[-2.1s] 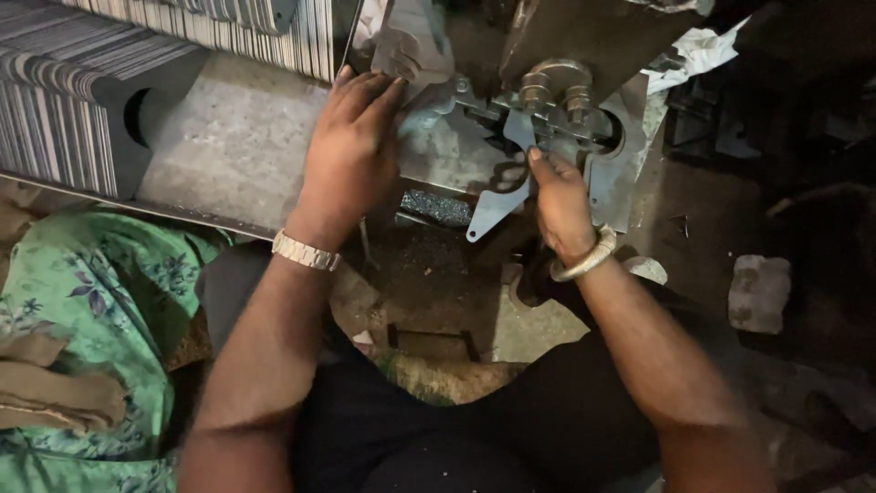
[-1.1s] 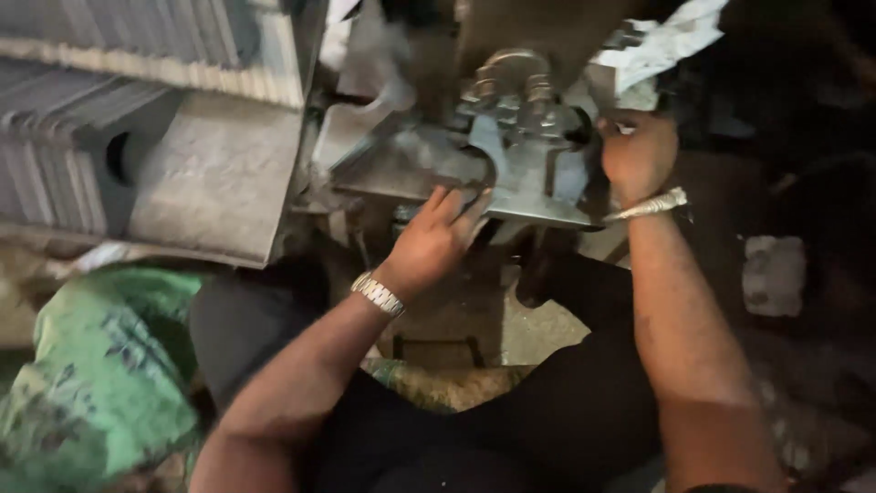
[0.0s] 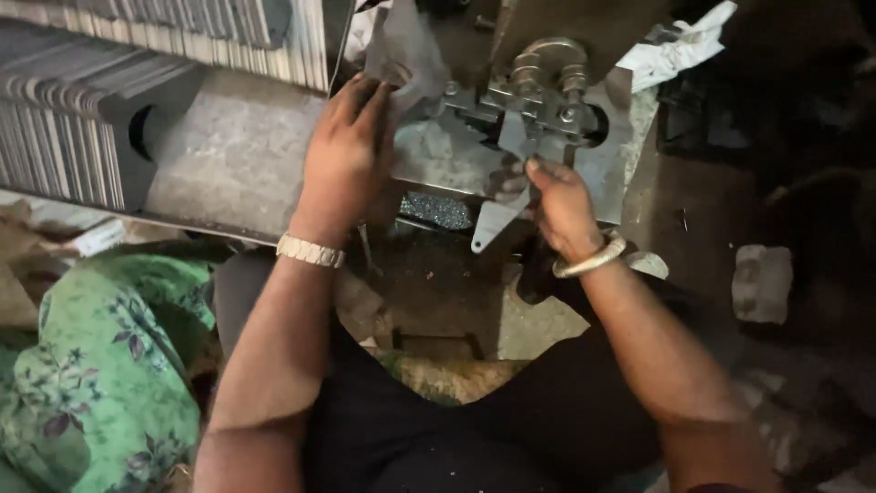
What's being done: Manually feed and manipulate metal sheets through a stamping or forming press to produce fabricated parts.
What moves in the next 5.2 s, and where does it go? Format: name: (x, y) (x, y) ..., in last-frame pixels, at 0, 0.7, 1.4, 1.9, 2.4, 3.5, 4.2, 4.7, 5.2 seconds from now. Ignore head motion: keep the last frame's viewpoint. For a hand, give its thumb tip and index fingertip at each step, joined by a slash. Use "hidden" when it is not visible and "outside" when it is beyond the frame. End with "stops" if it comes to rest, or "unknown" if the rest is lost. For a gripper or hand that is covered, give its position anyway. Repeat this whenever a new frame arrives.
notched flat metal plate: (517, 178) (514, 165) (630, 159) hidden hidden hidden hidden hidden hidden
notched flat metal plate: (422, 68) (422, 68) (511, 172) (525, 169) (541, 190) (501, 137) (616, 183) (616, 148) (624, 144)
notched flat metal plate: hidden hidden (413, 90) hidden hidden hidden (526, 172) (533, 175) (534, 177)
left hand: (390, 126)/(384, 89) (385, 118)/(393, 92) (475, 230)/(499, 202) (495, 229)/(518, 202) (513, 223)/(512, 209) (372, 151)/(375, 128) (486, 224)/(515, 194) (496, 233)/(526, 194) (510, 244)/(536, 209)
right hand: (531, 165)/(524, 172) (528, 155)/(518, 159) (652, 162)/(648, 165) (587, 114)/(593, 103) (516, 257)/(494, 208) (517, 155)/(511, 167) (635, 179)/(630, 182) (628, 127)/(636, 126) (532, 232)/(530, 192)

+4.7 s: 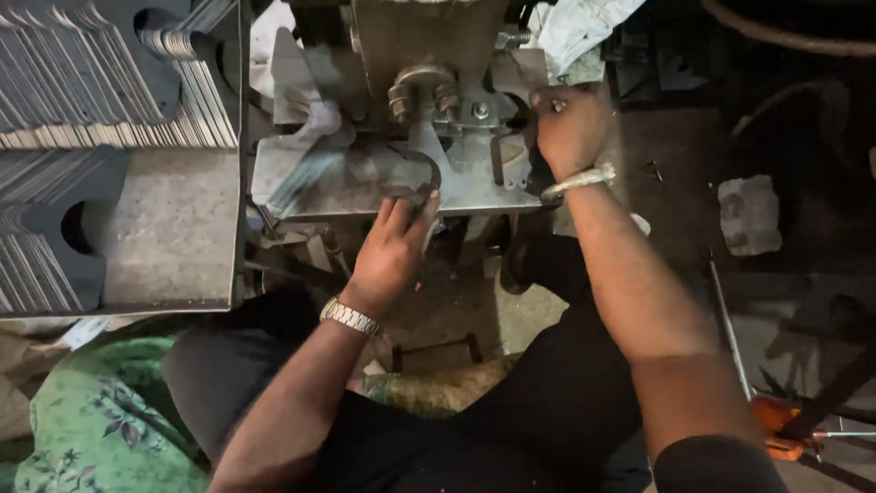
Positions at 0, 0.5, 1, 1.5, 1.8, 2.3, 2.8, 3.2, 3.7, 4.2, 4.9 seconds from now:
notched flat metal plate: (438, 171) (431, 174) (438, 176) (437, 172) (447, 185) (536, 143) (532, 123) (529, 112) stops
notched flat metal plate: (312, 120) (312, 120) (312, 120) (312, 120) (312, 120) (416, 173) (435, 166) (431, 167) (408, 238) (433, 172) (473, 195)
notched flat metal plate: hidden hidden hidden hidden hidden (301, 111) (301, 111) (301, 111) (301, 111) (301, 111) (425, 173)
left hand: (419, 236)/(435, 192) (426, 246)/(437, 207) (287, 163)/(278, 119) (269, 136)/(269, 120) (287, 161)/(292, 127) (389, 232)/(398, 199) (432, 222)/(436, 187) (425, 228)/(433, 191) (391, 254)/(385, 199) (283, 160)/(281, 125) (403, 232)/(413, 198)
right hand: (530, 98)/(539, 95) (449, 228)/(434, 190) (442, 148)/(436, 162) (443, 145)/(435, 156) (459, 166)/(456, 168) (554, 133)/(548, 137) (542, 90)/(547, 83) (531, 113)/(547, 91) (440, 240)/(422, 220) (440, 145)/(430, 155) (490, 175)/(489, 169)

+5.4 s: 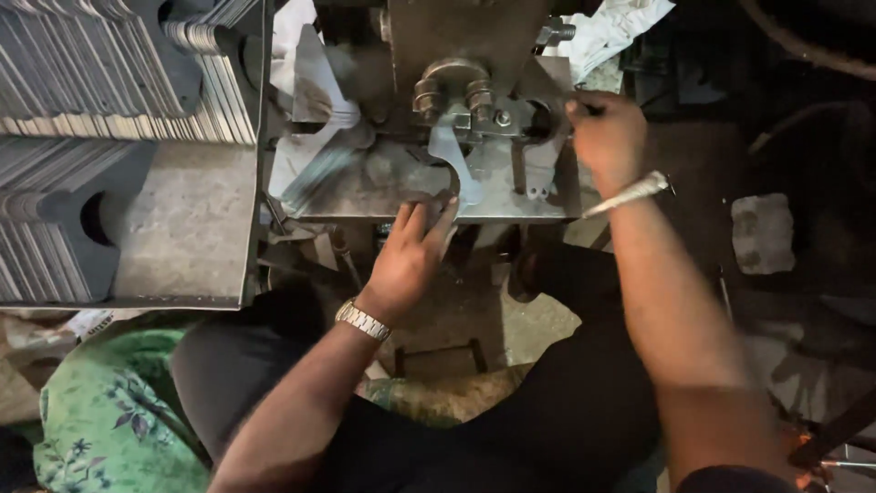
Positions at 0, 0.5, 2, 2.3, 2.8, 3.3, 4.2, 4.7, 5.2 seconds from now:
notched flat metal plate: (457, 171) (455, 179) (458, 194) (543, 180) (554, 130) (554, 130) (554, 130) (554, 130) hidden
notched flat metal plate: (328, 115) (328, 115) (417, 175) (452, 171) (457, 174) (451, 172) (454, 185) (471, 209) (563, 135)
notched flat metal plate: hidden hidden (328, 118) (328, 118) (328, 118) (328, 118) (328, 118) (437, 179) (455, 173)
left hand: (437, 240)/(452, 195) (441, 243)/(454, 206) (382, 232)/(395, 204) (439, 236)/(451, 200) (442, 242)/(454, 201) (448, 250)/(457, 216) (307, 155)/(306, 122) (421, 243)/(427, 212) (438, 241)/(448, 199)
right hand: (568, 105)/(575, 98) (481, 217)/(472, 186) (475, 166)/(469, 169) (560, 169)/(561, 164) (572, 108)/(585, 90) (468, 230)/(453, 191) (463, 159)/(451, 172) (488, 182)/(483, 182) (582, 108)/(586, 101)

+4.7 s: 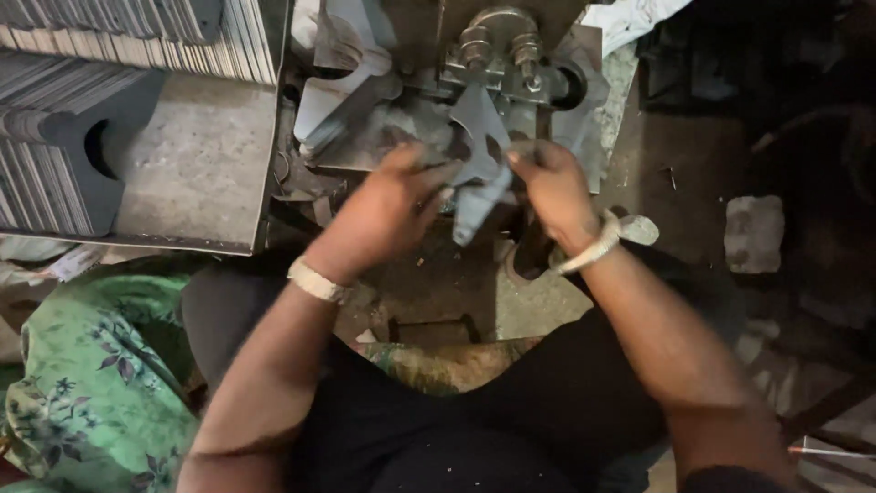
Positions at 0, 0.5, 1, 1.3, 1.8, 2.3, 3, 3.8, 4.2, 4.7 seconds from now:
notched flat metal plate: (493, 178) (593, 111) (591, 106) (591, 106) (591, 106) (591, 106) hidden hidden hidden hidden
notched flat metal plate: (474, 137) (486, 136) (492, 144) (484, 138) (478, 156) (481, 150) (590, 125) (591, 103) stops
notched flat metal plate: (361, 66) (361, 66) (361, 66) (361, 66) (361, 66) (361, 66) (486, 139) (486, 139) (480, 185) (477, 153)
left hand: (449, 202)/(460, 170) (461, 206)/(476, 163) (463, 209)/(479, 167) (473, 220)/(482, 189) (348, 108)/(338, 74) (338, 96)/(342, 60) (474, 198)/(479, 166) (468, 215)/(480, 181) (375, 144)/(372, 99) (342, 113)/(341, 75)
right hand: (515, 151)/(509, 151) (617, 84)/(620, 78) (541, 164)/(538, 135) (492, 197)/(481, 158) (495, 133)/(488, 147) (490, 123)/(473, 136) (617, 118)/(618, 113) (493, 210)/(480, 159) (492, 187)/(487, 175) (488, 127)/(472, 140)

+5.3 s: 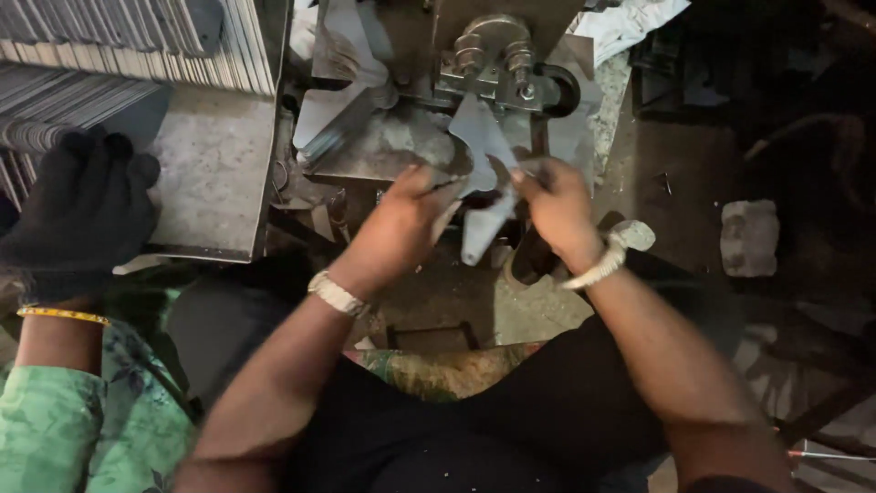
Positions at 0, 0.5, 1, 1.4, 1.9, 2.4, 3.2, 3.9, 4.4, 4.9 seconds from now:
notched flat metal plate: (498, 185) (579, 115) (582, 104) (582, 104) (582, 104) (582, 104) hidden hidden hidden hidden
notched flat metal plate: (474, 151) (480, 141) (476, 147) (448, 219) (467, 156) (471, 160) (576, 114) (585, 102) stops
notched flat metal plate: (356, 74) (356, 74) (356, 74) (356, 74) (356, 74) (432, 129) (480, 143) (474, 142) (472, 158) (473, 156)
left hand: (452, 218)/(464, 186) (454, 206)/(472, 168) (462, 204)/(468, 171) (418, 208)/(416, 153) (330, 114)/(335, 74) (396, 190)/(411, 155) (455, 214)/(474, 169) (471, 224)/(474, 196) (343, 113)/(331, 74) (338, 101)/(340, 70)
right hand: (514, 174)/(516, 171) (598, 87)/(602, 82) (507, 187)/(504, 151) (487, 222)/(483, 205) (482, 131)/(468, 144) (486, 139)/(472, 141) (596, 80)/(601, 74) (489, 204)/(475, 166) (485, 134)/(474, 147) (484, 133)/(471, 136)

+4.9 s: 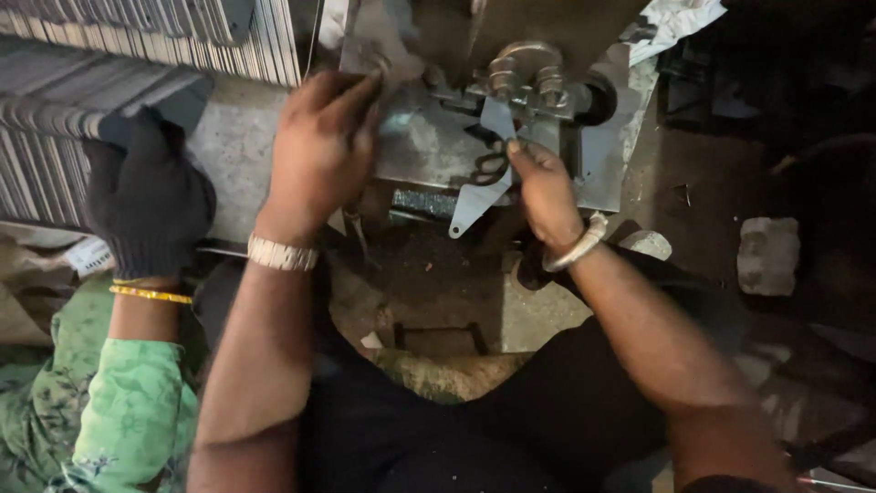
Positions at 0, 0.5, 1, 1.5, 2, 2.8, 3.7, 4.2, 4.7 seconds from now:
notched flat metal plate: (498, 167) (585, 189) (620, 129) (620, 129) (620, 129) (620, 129) hidden hidden hidden
notched flat metal plate: (397, 58) (512, 164) (517, 154) (517, 161) (516, 185) (497, 176) (616, 170) (625, 135) (625, 135)
notched flat metal plate: hidden (396, 86) (396, 86) (396, 86) (396, 86) (396, 86) (506, 159) stops
left hand: (370, 109)/(375, 78) (473, 233)/(499, 196) (481, 233)/(505, 189) (490, 237)/(509, 203) (374, 147)/(365, 100) (364, 111)/(376, 85) (495, 225)/(501, 191) (494, 226)/(502, 192) (499, 248)/(503, 224)
right hand: (512, 145)/(498, 147) (602, 184)/(601, 183) (633, 95)/(647, 91) (514, 221)/(514, 175) (519, 201)/(519, 208) (509, 148)/(496, 160) (638, 158)/(638, 163) (643, 107)/(660, 90) (514, 234)/(500, 196)

